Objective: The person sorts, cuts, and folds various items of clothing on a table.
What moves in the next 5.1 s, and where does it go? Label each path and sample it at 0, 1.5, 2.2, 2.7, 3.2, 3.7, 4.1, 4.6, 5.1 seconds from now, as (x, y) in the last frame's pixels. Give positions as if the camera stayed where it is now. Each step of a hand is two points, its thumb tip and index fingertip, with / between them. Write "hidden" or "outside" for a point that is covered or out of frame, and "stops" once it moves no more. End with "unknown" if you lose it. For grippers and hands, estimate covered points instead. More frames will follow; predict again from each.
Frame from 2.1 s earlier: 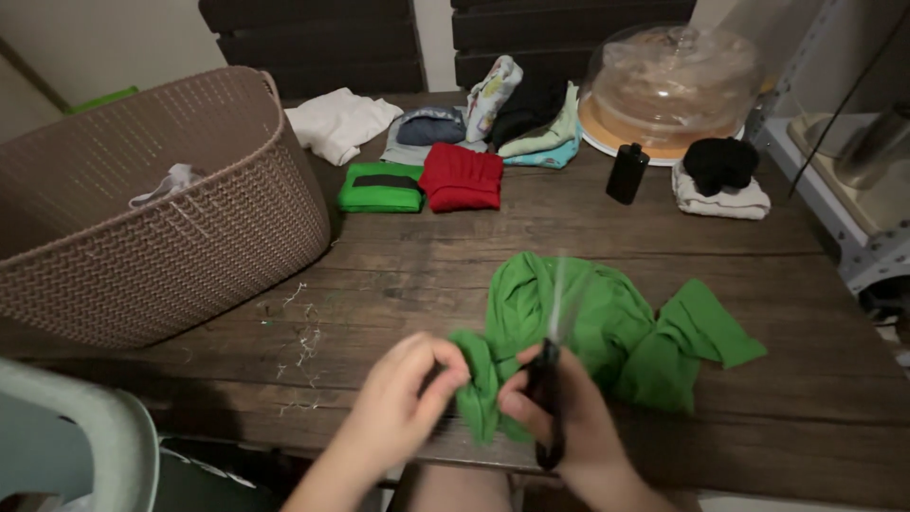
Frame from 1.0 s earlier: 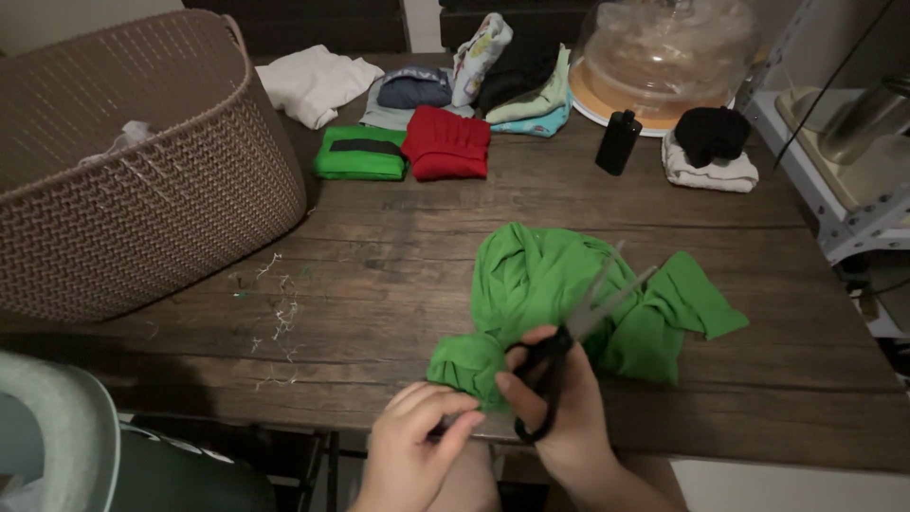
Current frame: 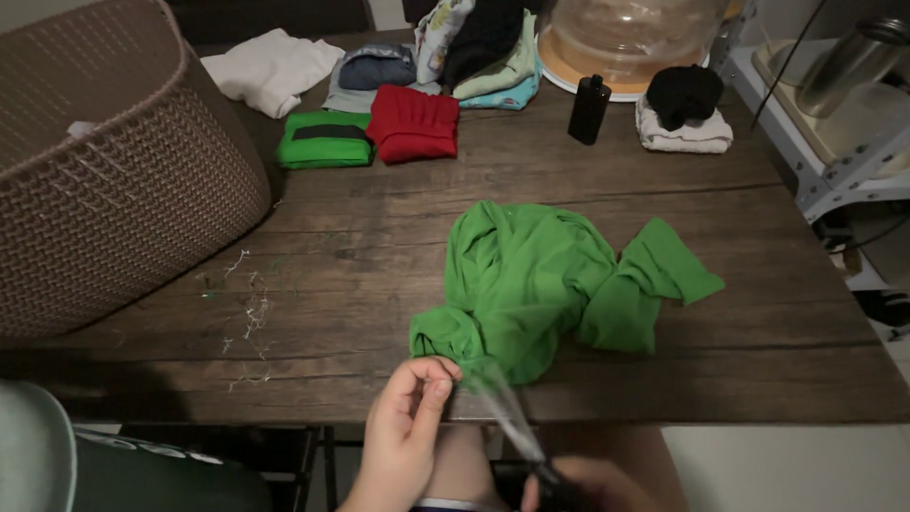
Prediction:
black-handled scissors: (537, 458) (521, 456) (444, 440) (436, 430) (542, 375) (484, 337) (487, 322) (498, 322) (516, 325)
left hand: (445, 384)/(447, 385) (417, 374)/(418, 375) (397, 398)/(400, 395) (397, 411)/(403, 407) (179, 315)/(178, 314) (435, 383)/(408, 361) (437, 413)/(417, 377) (441, 414)/(420, 385) (428, 404)/(427, 394)
right hand: (560, 506)/(539, 509) (535, 483)/(515, 503) (453, 484)/(435, 490) (439, 476)/(424, 478) (575, 385)/(514, 402) (461, 388)/(469, 361) (450, 391)/(459, 339) (463, 391)/(468, 340) (469, 387)/(483, 339)

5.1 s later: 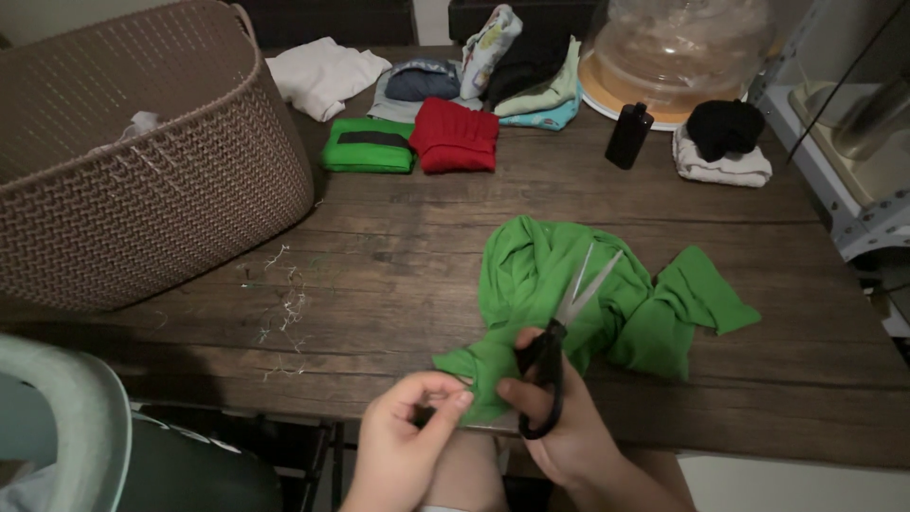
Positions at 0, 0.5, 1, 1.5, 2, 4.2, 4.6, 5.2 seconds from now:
black-handled scissors: (555, 334) (602, 366) (493, 453) (471, 415) (506, 443) (784, 339) (790, 333) (801, 320)
left hand: (466, 403)/(465, 393) (428, 380)/(433, 377) (423, 379)/(423, 375) (435, 396)/(434, 391) (409, 371)/(411, 371) (472, 426)/(425, 360) (428, 404)/(414, 381) (406, 352)/(433, 353)
right hand: (506, 390)/(520, 346) (553, 407)/(560, 369) (508, 501)/(480, 505) (475, 451)/(449, 452) (539, 488)/(491, 498) (764, 360)/(757, 338) unknown

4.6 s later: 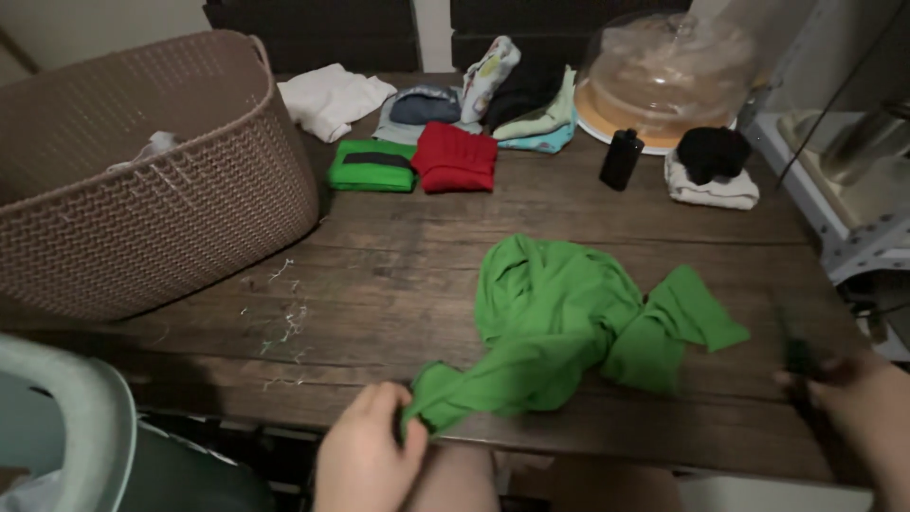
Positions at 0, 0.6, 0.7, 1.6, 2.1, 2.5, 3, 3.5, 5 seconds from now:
green pants: (569, 324) (574, 308) (575, 309) (496, 341) (533, 336) (561, 333) (580, 330) (598, 335) outside
left hand: (418, 417)/(405, 394) (396, 365)/(423, 367) (419, 376)/(430, 361) (401, 355)/(406, 348) (403, 476)/(412, 471) unknown

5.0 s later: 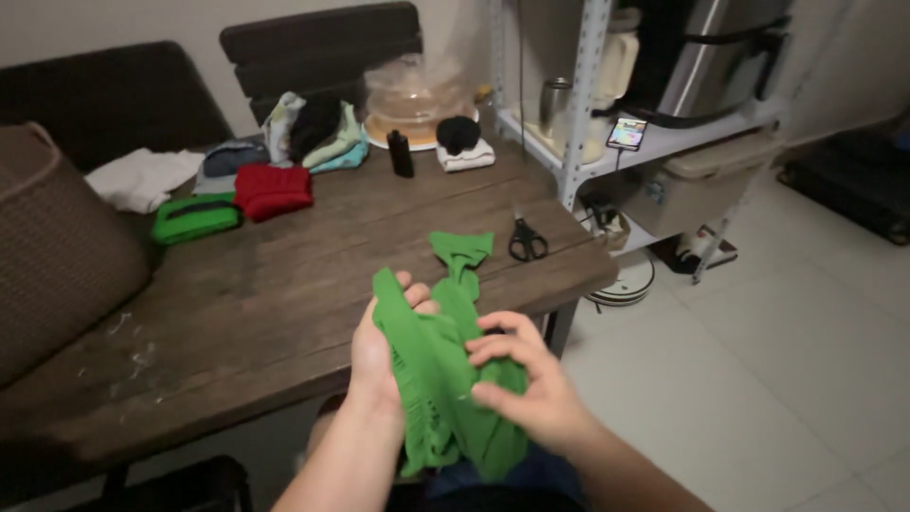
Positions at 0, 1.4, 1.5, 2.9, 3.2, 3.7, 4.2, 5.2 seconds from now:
green pants: (448, 370) (435, 373) (435, 374) (385, 396) (399, 400) (412, 393) (418, 424) (371, 377)
left hand: (389, 280)/(400, 283) (376, 290)/(385, 293) (377, 290)/(384, 294) (323, 384)/(338, 336) (329, 379)/(348, 371) (332, 397)/(339, 381) (407, 380)/(415, 364) (265, 301)/(287, 306)
right hand: (482, 386)/(480, 361) (456, 406)/(465, 397) (459, 407)/(467, 397) (443, 304)/(408, 321) (460, 324)/(411, 328) (486, 364)/(448, 340) (465, 404)/(412, 365) (484, 353)/(472, 357)

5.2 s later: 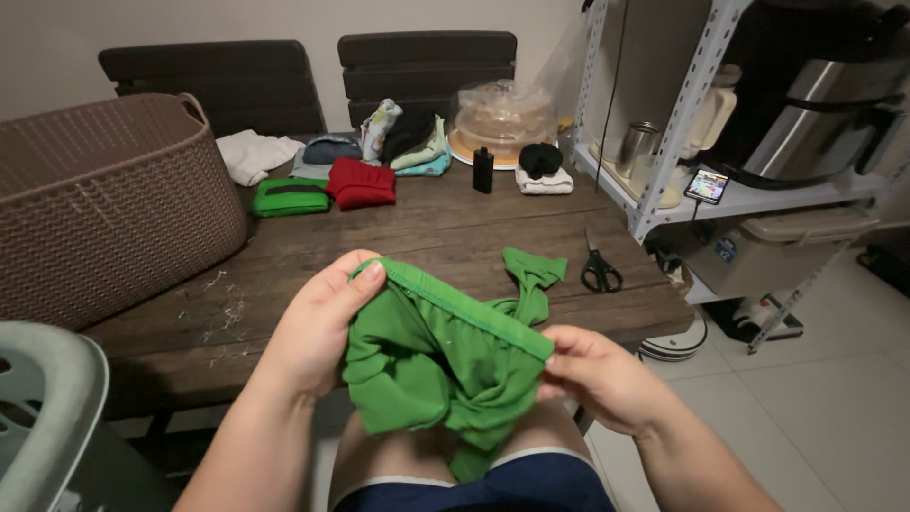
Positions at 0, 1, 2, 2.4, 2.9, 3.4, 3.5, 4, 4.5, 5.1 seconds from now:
green pants: (448, 356) (422, 375) (446, 370) (456, 374) (454, 376) (430, 260) (430, 221) (428, 185) (440, 250) (445, 229)
left hand: (376, 267)/(392, 275) (278, 290)/(307, 293) (279, 339)/(273, 328) (298, 347)/(298, 306) (406, 339)/(411, 280) (387, 154)/(413, 123) (374, 105)/(400, 74) (363, 110)/(375, 98) (393, 198)/(394, 183) (416, 195)/(404, 176)
right hand: (548, 356)/(536, 359) (516, 387)/(480, 372) (572, 368)/(544, 352) (573, 363)/(545, 356) (487, 377)/(479, 320) (444, 253)/(421, 232) (441, 203)/(421, 188) (443, 156)/(438, 152) (461, 210)/(460, 211) (577, 257)/(583, 247)

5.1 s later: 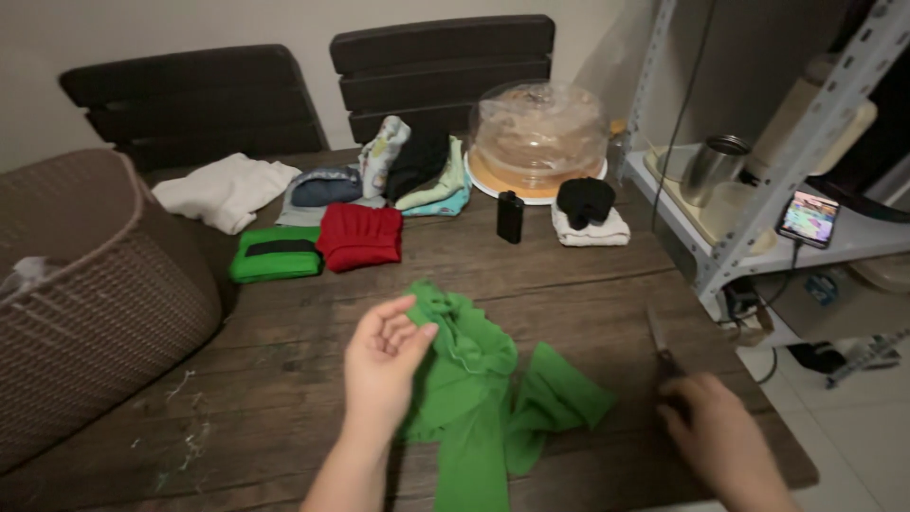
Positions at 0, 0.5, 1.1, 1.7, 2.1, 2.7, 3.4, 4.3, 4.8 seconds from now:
green pants: (472, 387) (468, 391) (464, 394) (457, 396) (455, 406) (464, 404) (472, 401) (462, 413) (462, 413)
black-handled scissors: (668, 367) (690, 389) (568, 344) (461, 374) (451, 385) outside (433, 461) (668, 372) (644, 368)
left hand: (430, 332)/(412, 302) (426, 364)/(425, 343) (415, 383)/(398, 374) (411, 435)/(398, 398) (396, 440)/(391, 430) (392, 446)/(393, 438) (415, 457)/(417, 451) (122, 439)/(115, 448) (355, 474)/(337, 444)
right hand: (659, 405)/(667, 388) (709, 422)/(714, 387) (576, 385)/(563, 353) (434, 433)/(445, 383) (429, 440)/(437, 388) outside outside/(428, 494) (652, 394)/(668, 381) (650, 398)/(669, 381)

